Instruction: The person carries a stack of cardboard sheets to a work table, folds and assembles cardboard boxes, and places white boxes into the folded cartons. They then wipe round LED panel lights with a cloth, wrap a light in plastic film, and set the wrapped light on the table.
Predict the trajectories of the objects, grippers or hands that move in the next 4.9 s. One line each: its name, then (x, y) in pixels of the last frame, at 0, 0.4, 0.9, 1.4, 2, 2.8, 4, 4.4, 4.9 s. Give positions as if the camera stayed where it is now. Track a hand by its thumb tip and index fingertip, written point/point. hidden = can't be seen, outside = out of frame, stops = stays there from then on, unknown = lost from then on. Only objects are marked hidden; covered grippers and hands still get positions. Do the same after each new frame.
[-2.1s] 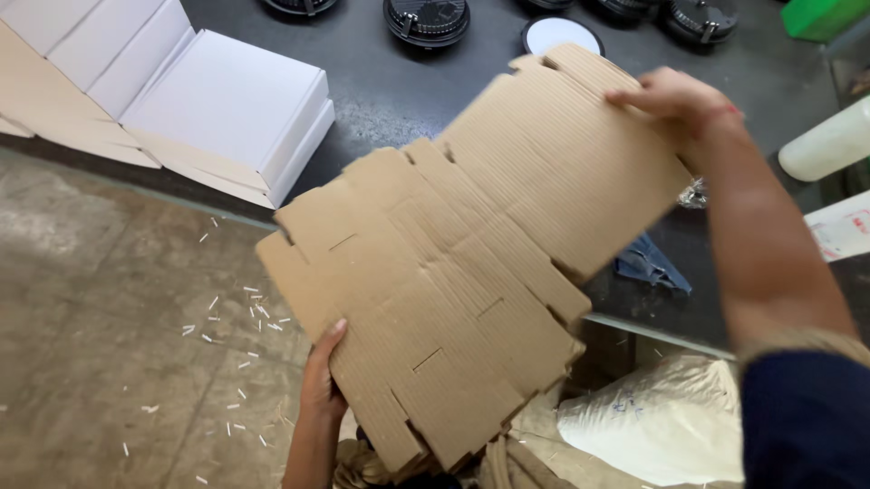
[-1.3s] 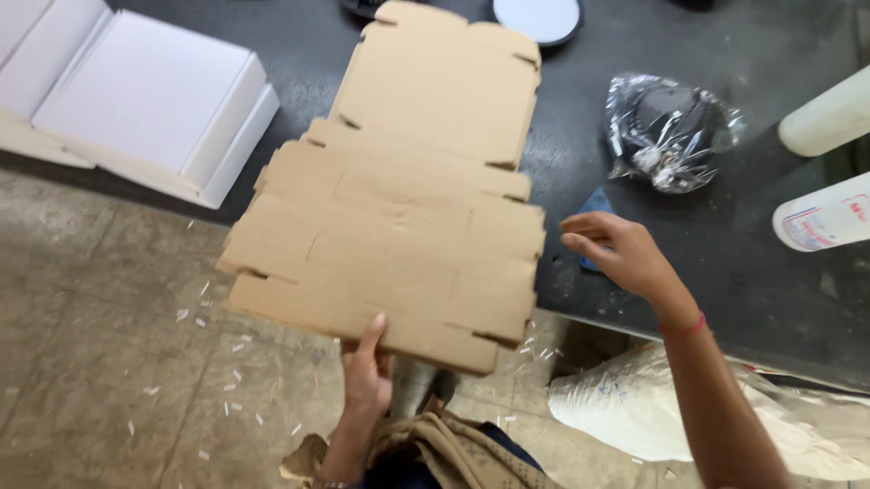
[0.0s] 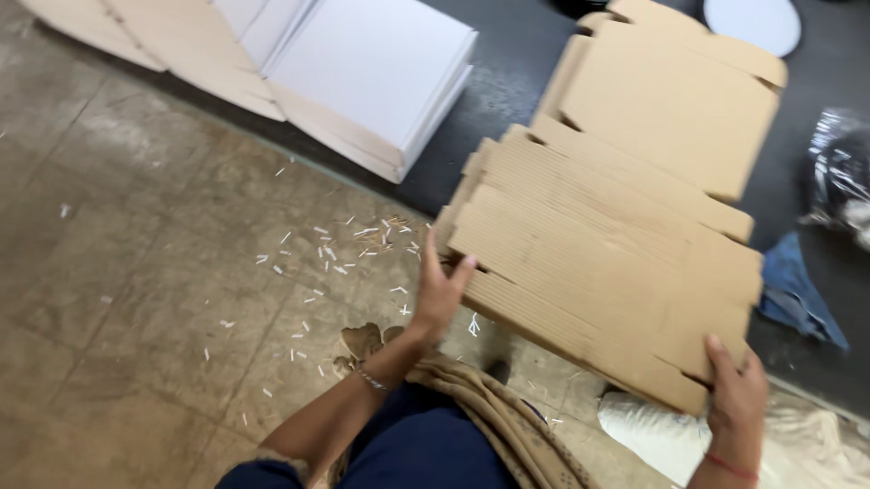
stack of flat brown cardboard sheets: (618, 224) (631, 220) (632, 211) (632, 206) (639, 202) (576, 189) stops
foldable cardboard box, white outside and brown inside: (612, 238) (625, 243) (618, 230) (617, 235) (594, 222) (630, 193) (632, 227) (635, 233) (624, 236)
left hand: (472, 260)/(437, 227) (460, 193)/(419, 141) (413, 168)/(397, 105) (391, 165)/(411, 109) (439, 166)/(414, 108) (477, 172)/(460, 151) (617, 105)/(593, 107) (620, 144)/(600, 108) (641, 178)/(644, 166)
right hand: (715, 341)/(720, 331) (724, 328)/(732, 323) (710, 317)/(719, 311) (711, 320)/(715, 315) (715, 322)/(731, 319) (763, 338)/(763, 317) (769, 213)/(738, 213) (725, 213)/(758, 199) (668, 199)/(690, 187)

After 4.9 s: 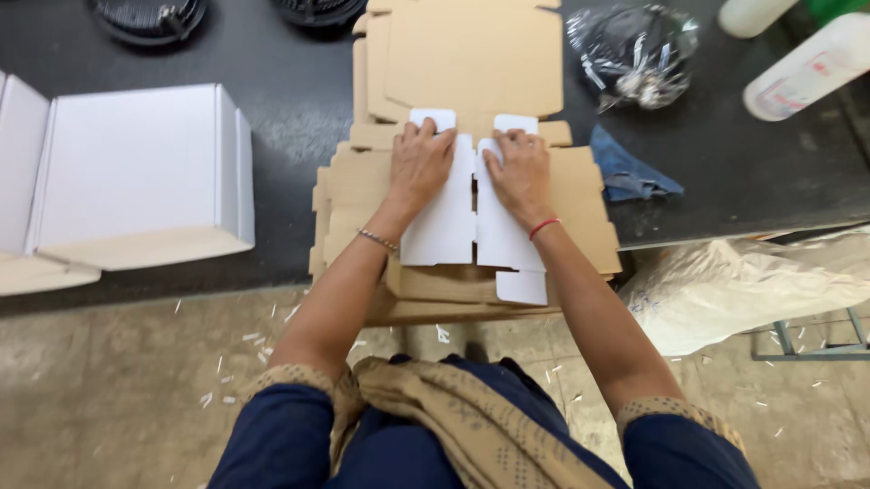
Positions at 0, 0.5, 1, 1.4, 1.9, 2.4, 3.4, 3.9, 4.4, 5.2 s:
foldable cardboard box, white outside and brown inside: (473, 197) (476, 201) (468, 241) (474, 257) (471, 242) (468, 216) (471, 232) (479, 231) (478, 223) (483, 220)
left hand: (455, 143)/(453, 132) (415, 63)/(429, 119) (301, 318)/(326, 304) (445, 347)/(442, 310) (429, 318)/(419, 279) (350, 141)/(354, 136) (367, 166)/(373, 154) (407, 195)/(393, 168) (404, 189)/(390, 162) (412, 197)/(388, 149)
right hand: (483, 149)/(495, 130) (555, 65)/(538, 126) (686, 311)/(635, 303) (488, 378)/(498, 352) (488, 322)/(479, 309) (488, 310)/(479, 306) (484, 312)/(475, 302) (463, 314)/(431, 304) (454, 311)/(423, 276) (428, 308)/(452, 270)

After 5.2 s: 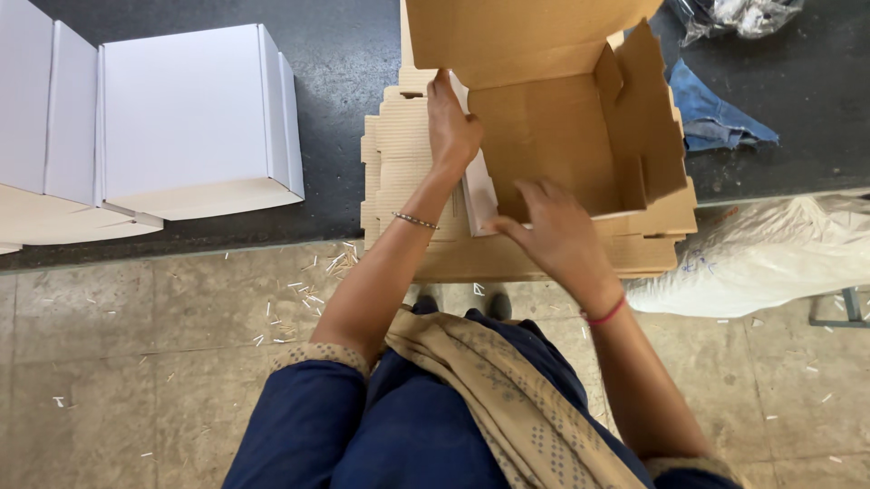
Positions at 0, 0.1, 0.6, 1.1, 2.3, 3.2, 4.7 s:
foldable cardboard box, white outside and brown inside: (546, 140) (547, 133) (578, 127) (586, 129) (528, 110) (492, 102) (501, 90)
left hand: (466, 118)/(442, 63) (471, 112)/(439, 64) (520, 196)/(523, 150) (527, 197)/(514, 171) (436, 96)/(452, 108) (529, 214)/(479, 167) (537, 162)/(521, 160)
right hand: (492, 229)/(518, 190) (474, 210)/(491, 186) (544, 217)/(549, 188) (534, 199)/(548, 198) (628, 136)/(613, 117) (599, 171)/(580, 132) (550, 171)/(556, 135)

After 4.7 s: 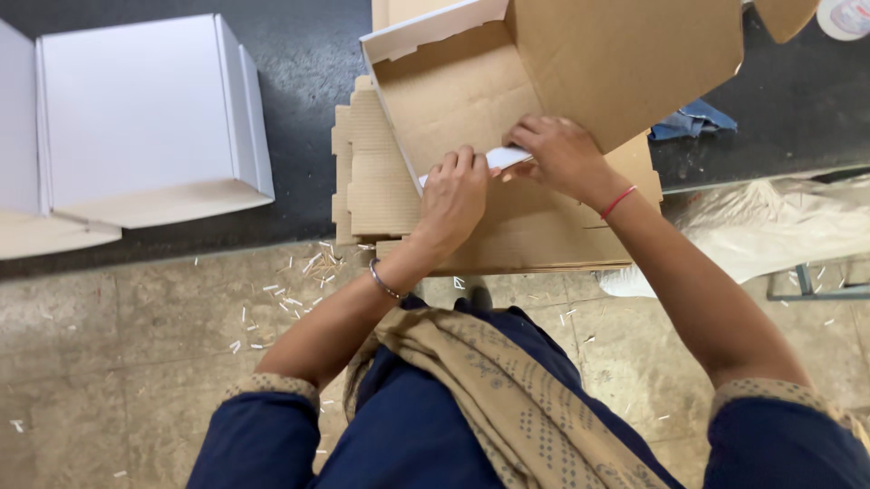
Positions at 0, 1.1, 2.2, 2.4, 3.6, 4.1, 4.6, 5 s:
foldable cardboard box, white outside and brown inside: (459, 98) (453, 116) (473, 118) (477, 124) (464, 139) (466, 154) (466, 147) (476, 89)
round black LED light wrapped in plastic: hidden outside (480, 131) (472, 150) (472, 150) (472, 150) hidden hidden
left hand: (494, 170)/(480, 167) (501, 193)/(536, 149) (433, 220)/(435, 195) (370, 63)/(308, 15) (290, 36)/(295, 19) (373, 100)/(385, 78) (419, 241)/(400, 158) (392, 121)/(348, 50)
right hand: (507, 177)/(510, 144) (659, 25)/outside (493, 186)/(481, 166) (572, 63)/(564, 29) (603, 64)/(595, 36) (587, 96)/(563, 76) (538, 224)/(542, 150) (592, 101)/(600, 29)

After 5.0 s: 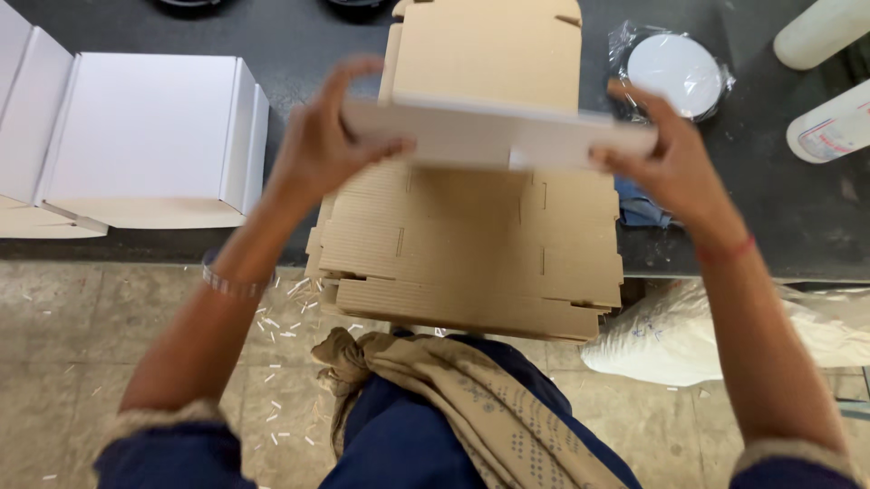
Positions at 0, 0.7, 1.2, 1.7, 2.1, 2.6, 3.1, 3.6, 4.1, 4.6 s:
foldable cardboard box, white outside and brown inside: (489, 133) (493, 72) (492, 79) (496, 80) (492, 83) (488, 87) (485, 90) (488, 100) (492, 94) (484, 92)
right hand: (597, 159)/(611, 96) outside (620, 8)/outside (624, 12)/(630, 0) (625, 21)/outside (616, 27)/(615, 7) (591, 78)/(598, 46) (571, 98)/(580, 65) (568, 99)/(576, 63) (552, 67)/(557, 42)

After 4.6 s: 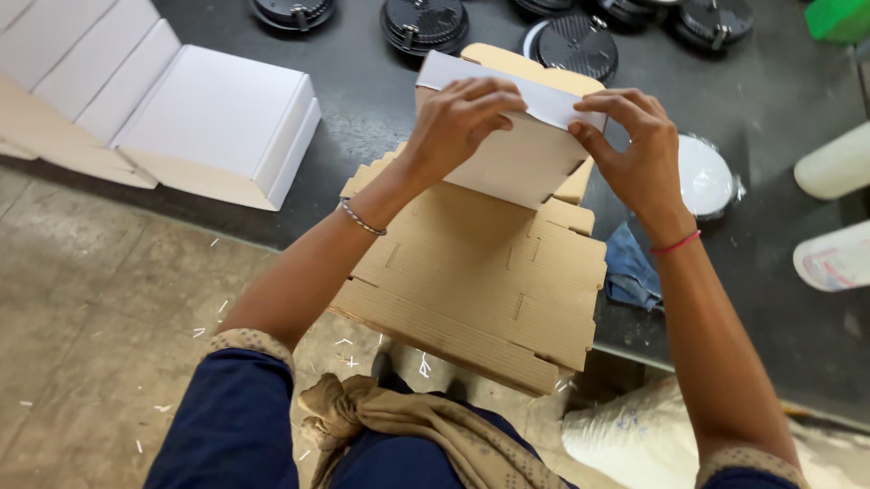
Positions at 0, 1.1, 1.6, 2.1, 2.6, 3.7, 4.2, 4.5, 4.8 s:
stack of flat brown cardboard sheets: (476, 224) (476, 224) (476, 224) (476, 224) (476, 224) (476, 224) (457, 226) (466, 223) (463, 220)
foldable cardboard box, white outside and brown inside: (514, 139) (498, 138) (502, 142) (495, 160) (321, 148) (167, 99) (229, 80) stops
left hand: (513, 125)/(518, 102) (502, 105)/(510, 95) (512, 123)/(523, 100) (486, 179)/(508, 138) (362, 220)/(368, 174) (296, 158)/(276, 117) (321, 261)/(316, 235) (322, 259)/(312, 233) (322, 250)/(311, 230)
right hand: (574, 127)/(582, 107) (539, 111)/(531, 104) (535, 121)/(530, 106) (604, 151)/(579, 172) (451, 148)/(436, 137) (282, 70)/(302, 30) (522, 313)/(569, 298) (547, 352)/(596, 351) (519, 242)/(542, 221)

